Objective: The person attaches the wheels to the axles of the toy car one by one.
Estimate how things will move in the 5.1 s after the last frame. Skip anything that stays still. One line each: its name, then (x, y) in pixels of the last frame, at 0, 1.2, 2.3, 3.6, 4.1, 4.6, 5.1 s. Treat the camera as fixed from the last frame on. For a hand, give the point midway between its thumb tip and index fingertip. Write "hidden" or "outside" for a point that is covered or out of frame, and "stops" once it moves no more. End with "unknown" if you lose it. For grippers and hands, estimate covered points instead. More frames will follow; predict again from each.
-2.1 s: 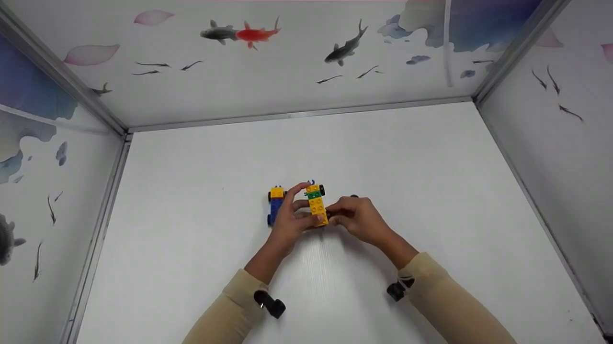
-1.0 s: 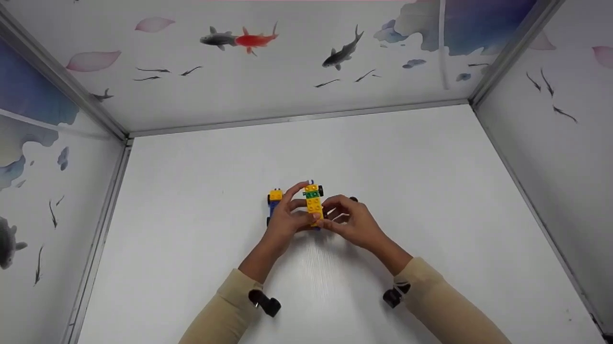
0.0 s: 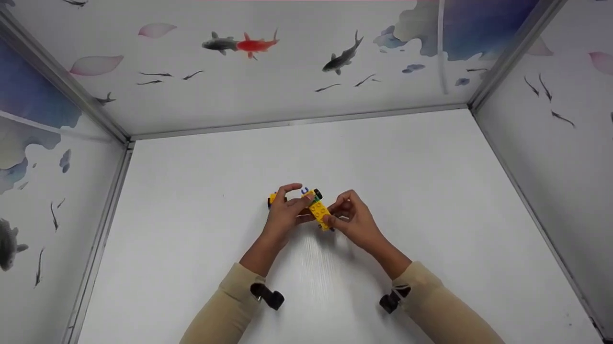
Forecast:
black toy wheel: hidden hidden (352, 205) (332, 196) (328, 201) stops
left hand: (312, 191) (332, 210) (323, 207) stops
right hand: (333, 212) (334, 194) (354, 206) (336, 196) (330, 203) stops

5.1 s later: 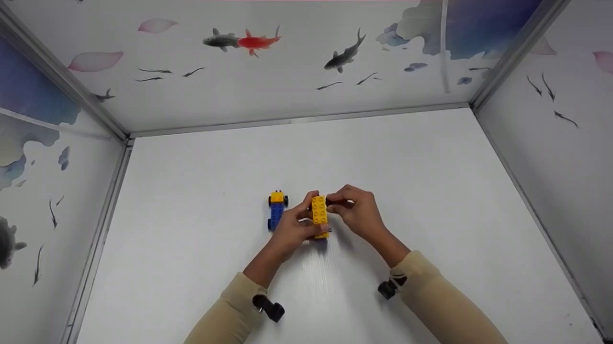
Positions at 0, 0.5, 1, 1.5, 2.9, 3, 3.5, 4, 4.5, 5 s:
black toy wheel: (343, 205) (343, 205) (343, 205) (343, 205) (344, 205) (342, 205) (334, 217) (331, 219) stops
right hand: (331, 204) (331, 206) (331, 204) (338, 199) (345, 207) (344, 208) (336, 218) (331, 221) stops

